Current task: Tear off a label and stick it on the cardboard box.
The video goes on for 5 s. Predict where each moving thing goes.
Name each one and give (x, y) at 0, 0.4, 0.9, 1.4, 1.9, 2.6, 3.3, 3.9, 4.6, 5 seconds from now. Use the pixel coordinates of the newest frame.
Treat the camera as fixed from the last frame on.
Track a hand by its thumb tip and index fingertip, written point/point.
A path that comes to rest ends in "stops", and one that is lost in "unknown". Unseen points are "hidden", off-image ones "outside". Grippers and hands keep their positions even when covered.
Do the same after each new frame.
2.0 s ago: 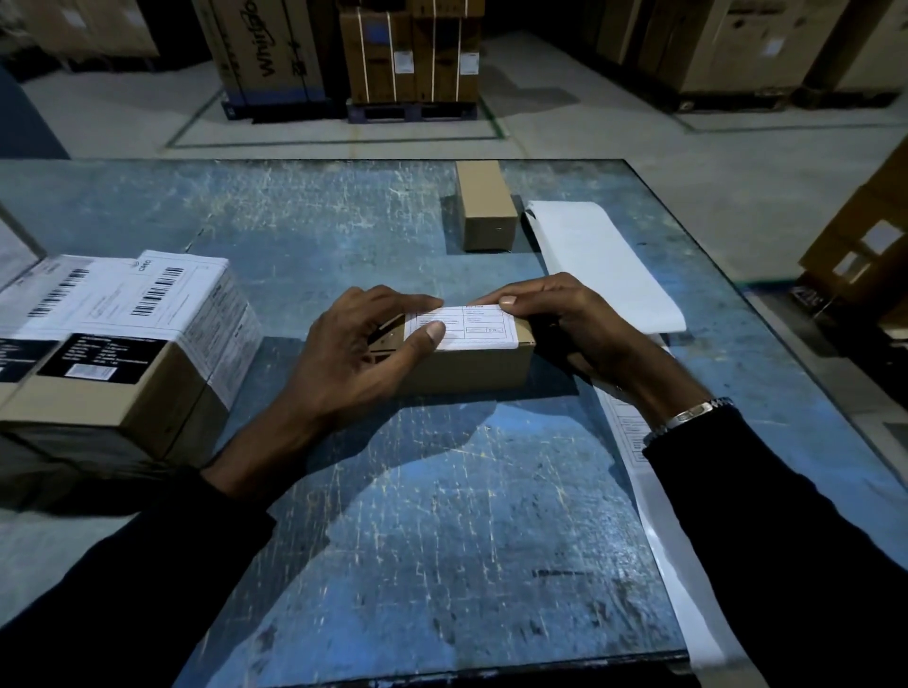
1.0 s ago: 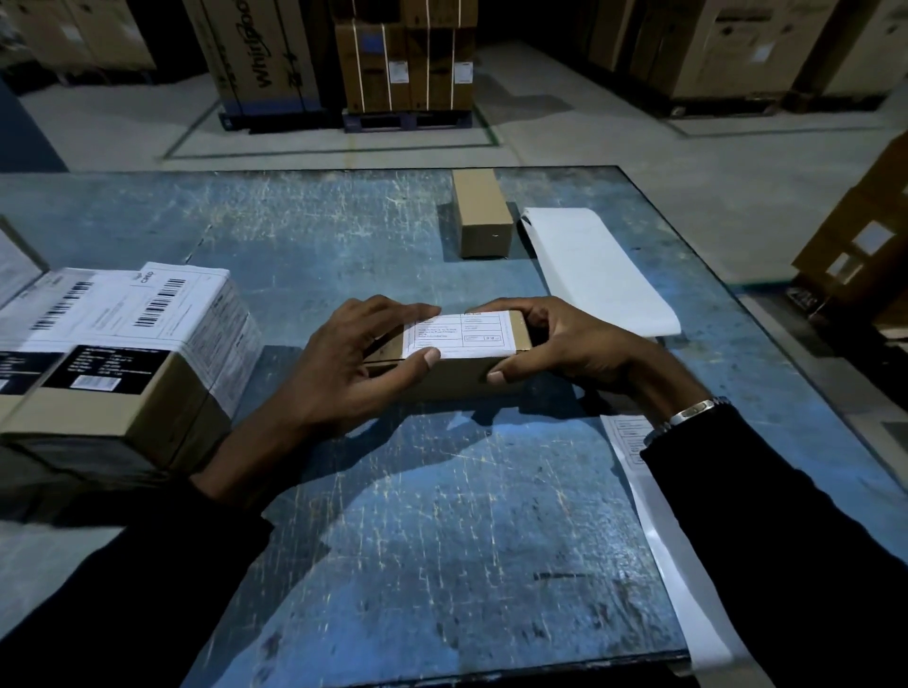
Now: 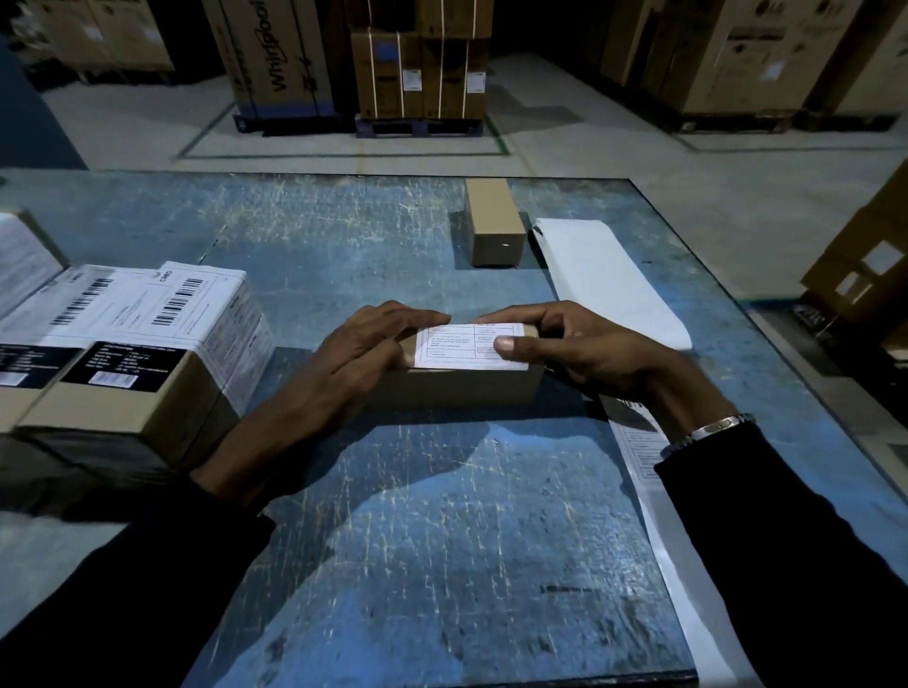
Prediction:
small cardboard box with white shipping label: (463, 365) (463, 366) (468, 340) (462, 347) (456, 350) (436, 378) (436, 388) (444, 318) outside outside
left hand: (397, 352)/(445, 321) (442, 383)/(440, 318) (425, 359)/(437, 303) (453, 383)/(423, 298) (449, 377)/(419, 304) (406, 340)/(388, 301) (393, 356)/(461, 290) (429, 374)/(418, 263) (9, 283)/outside (13, 301)/outside
right hand: (501, 349)/(475, 335) (495, 320)/(472, 333) (519, 293)/(491, 304) (523, 331)/(503, 317) (495, 352)/(489, 313) (513, 385)/(484, 380) (509, 351)/(489, 347) (508, 347)/(493, 344) (441, 387)/(426, 382) (446, 389)/(430, 386)

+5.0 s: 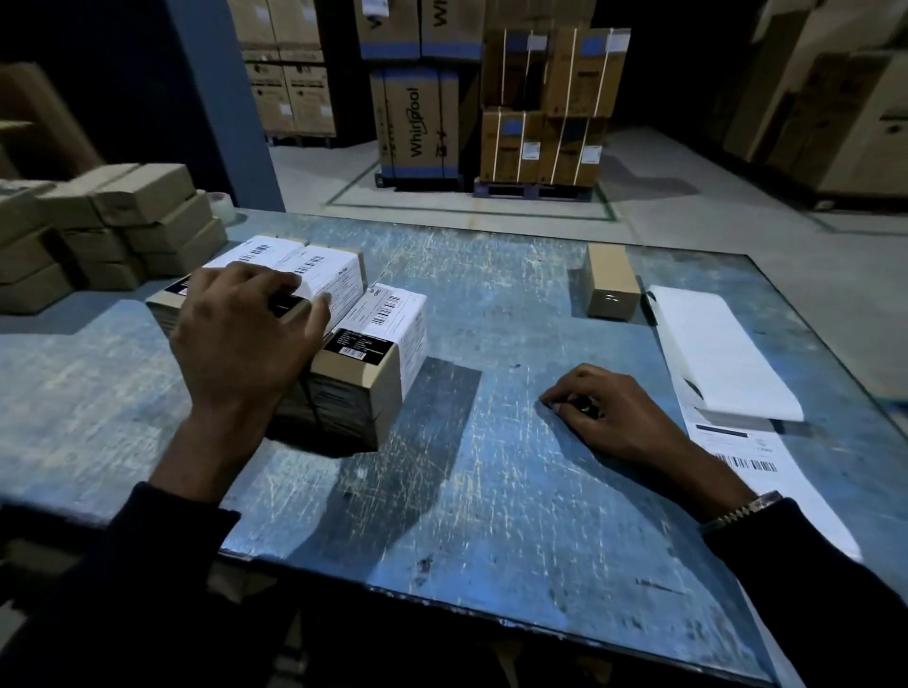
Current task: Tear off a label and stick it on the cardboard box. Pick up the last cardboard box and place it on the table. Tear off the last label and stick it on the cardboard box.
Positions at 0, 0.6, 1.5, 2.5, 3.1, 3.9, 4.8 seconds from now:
small cardboard box with white shipping label: (301, 295) (321, 299) stops
small cardboard box with black sticker: (610, 281) (610, 281) (603, 265) (608, 394) (599, 419) (580, 429) (580, 429)
long white label backing strip: (735, 397) (735, 397) (735, 397) (735, 397) (735, 397) (759, 423) (803, 531)
white barcode shipping label: (746, 460) (746, 460) (746, 460) (746, 460) (746, 460) (787, 493) (865, 674)
left hand: (316, 294)/(284, 282) (446, 326)/(440, 318) (562, 400)/(560, 377) (599, 413)/(574, 368) (581, 441)/(572, 386) (707, 515)/(697, 503) outside
right hand: (560, 409)/(547, 403) (563, 399)/(552, 394) (579, 284)/(630, 281) (663, 354)/(663, 398) (655, 370)/(668, 408) (746, 532)/(733, 511) outside/(784, 687)

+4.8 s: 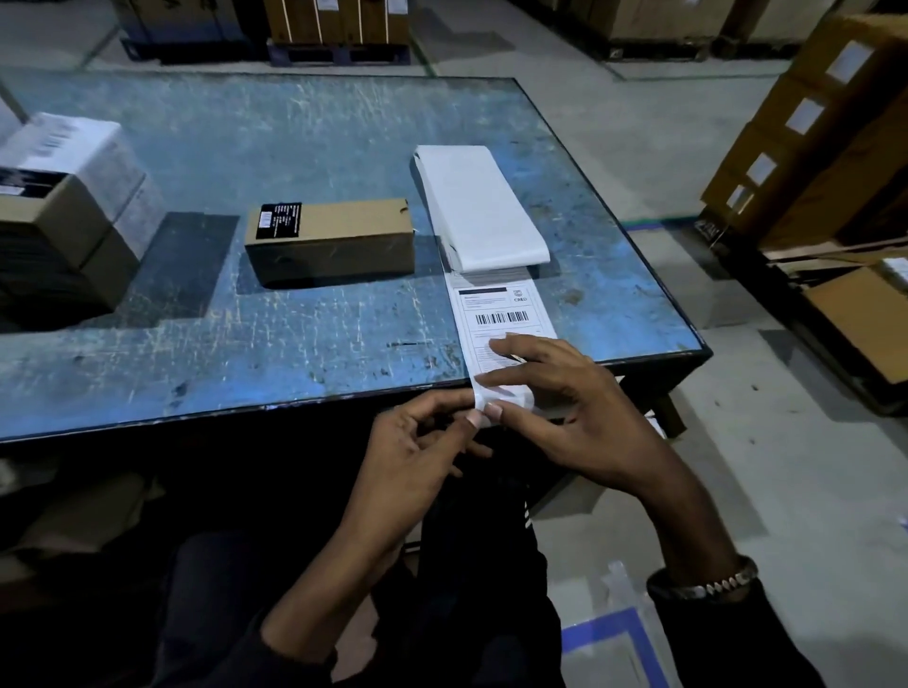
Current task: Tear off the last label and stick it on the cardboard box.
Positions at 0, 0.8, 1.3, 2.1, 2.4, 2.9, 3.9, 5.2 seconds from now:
long white label backing strip: (491, 262) (488, 262) (485, 262) (488, 266) (482, 250) (489, 264) (493, 257) (471, 228)
white barcode shipping label: (502, 329) (498, 330) (496, 330) (529, 292) (533, 265) (562, 240) (585, 99) (350, 187)
left hand: (474, 414)/(485, 398) (468, 421)/(475, 402) (467, 393)/(462, 372) (484, 389)/(478, 383) (485, 381)/(481, 382) (487, 377)/(482, 383) (476, 343)/(471, 347) (291, 124)/(307, 141)
right hand: (494, 404)/(483, 374) (494, 367)/(492, 365) (512, 328)/(514, 331) (566, 235)/(561, 240) (563, 199)/(563, 206) (608, 177)/(602, 181) (627, 25)/(628, 39) (402, 237)/(411, 261)

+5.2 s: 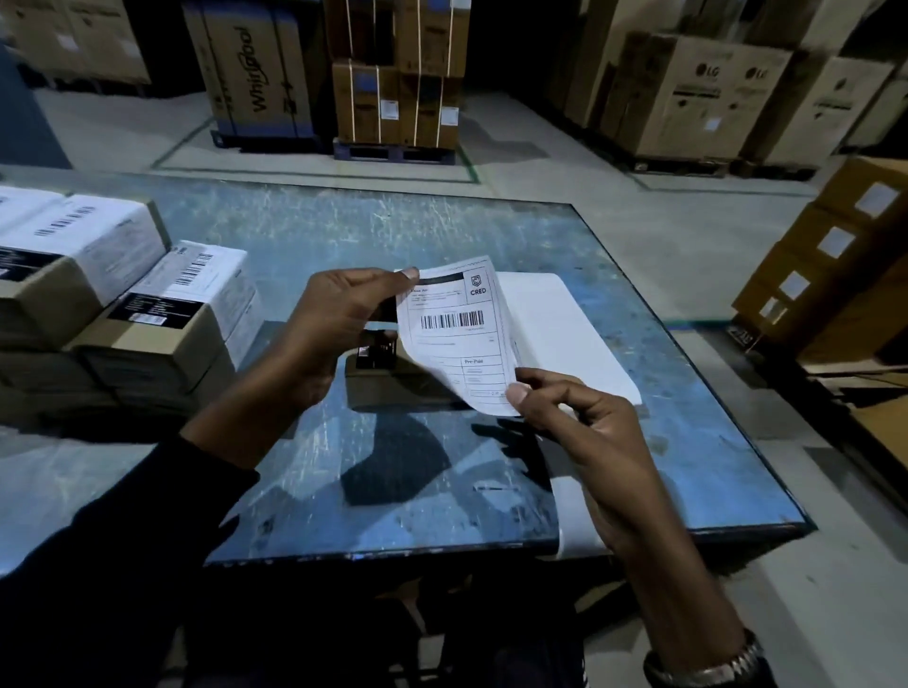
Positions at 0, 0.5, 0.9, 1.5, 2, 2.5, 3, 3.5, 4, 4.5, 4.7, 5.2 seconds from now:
white barcode shipping label: (460, 335) (458, 347) (444, 354) (443, 355) (442, 359) (443, 363) (444, 364) (445, 365) (429, 360) (431, 358) (436, 358) (427, 360)
left hand: (412, 275)/(421, 288) (411, 305)/(415, 315) (407, 308)/(410, 319) (406, 307)/(409, 319) (405, 314)/(409, 323) (407, 320)/(412, 330) (408, 321)/(411, 331) (409, 316)/(407, 334) (404, 327)/(387, 295) (400, 334)/(400, 300) (384, 334)/(396, 304) (383, 337)/(389, 315)
right hand: (517, 399)/(521, 420) (503, 402)/(511, 418) (487, 406)/(494, 420) (494, 406)/(492, 406) (491, 405)/(491, 414) (494, 410)/(492, 416) (492, 403)/(492, 419) (497, 406)/(508, 426) (436, 316)/(429, 313) (414, 388)/(455, 322) (443, 363)/(481, 318) (371, 431)/(419, 321)

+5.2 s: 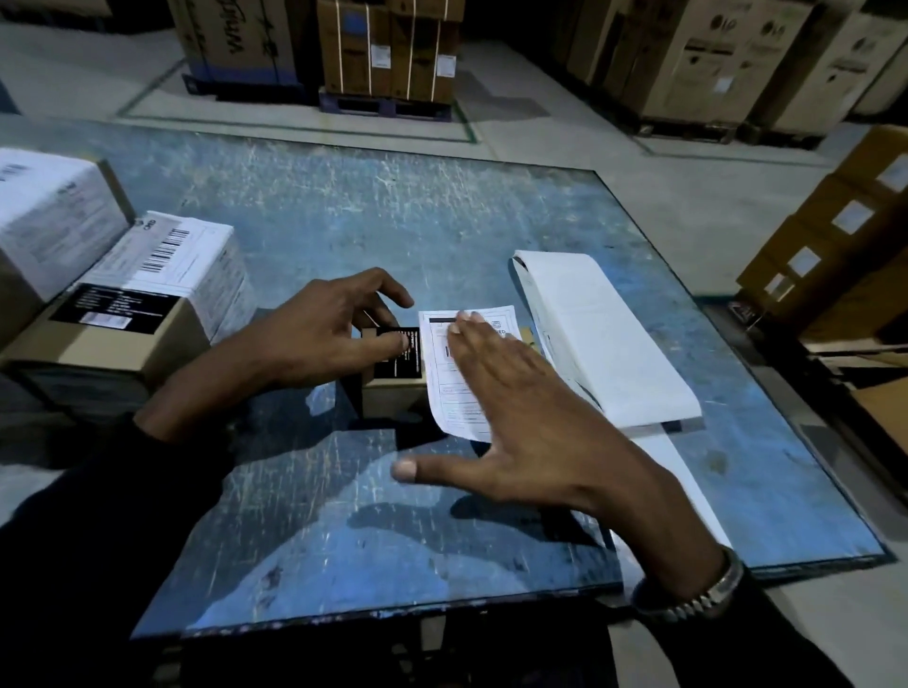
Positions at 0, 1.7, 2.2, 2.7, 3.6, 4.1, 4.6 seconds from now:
small cardboard box with black sticker: (423, 376) (444, 389) (435, 387) (427, 386) (428, 387) (430, 387) (443, 389)
left hand: (409, 341)/(411, 308) (468, 356)/(479, 365) unknown
right hand: (403, 465)/(450, 319) (469, 448)/(510, 320) (411, 408)/(448, 302) (465, 449)/(507, 323) (478, 376)/(512, 322) (455, 381)/(474, 321) (511, 367)/(511, 319)

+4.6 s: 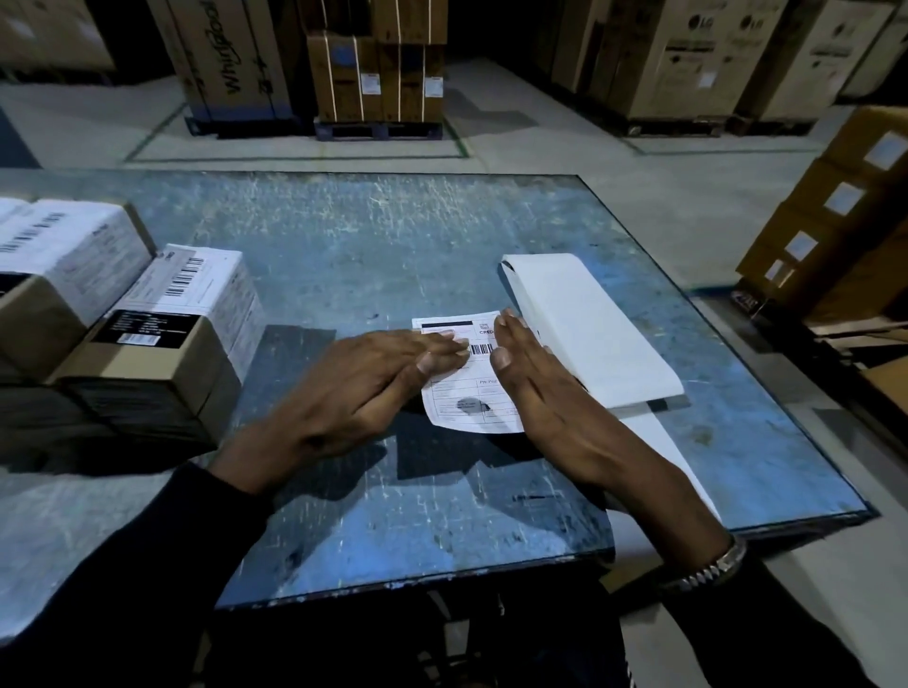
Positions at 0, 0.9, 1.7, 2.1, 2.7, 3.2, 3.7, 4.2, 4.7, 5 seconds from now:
small cardboard box with black sticker: (431, 377) (429, 353) (403, 206) (396, 206) (406, 229) (396, 244) (383, 257) (395, 260) stops
white barcode shipping label: (470, 372) (460, 355) (431, 228) (424, 245) (433, 263) (422, 281) (412, 296) (418, 297) stops
left hand: (434, 357)/(465, 353) (406, 404)/(378, 284) (380, 166)/(348, 171) (394, 196)/(319, 162) (405, 220)/(361, 209) (401, 230)/(336, 211) (346, 231)/(321, 218) (396, 235)/(335, 224) (400, 234)/(341, 227) (356, 235)/(331, 228)
right hand: (495, 357)/(496, 316) (502, 318)/(483, 300) (455, 203)/(464, 163) (433, 198)/(452, 158) (433, 200)/(460, 172) (423, 223)/(448, 202) (457, 224)/(432, 219) (421, 241)/(442, 223) (424, 229)/(444, 222) (468, 219)/(441, 222)

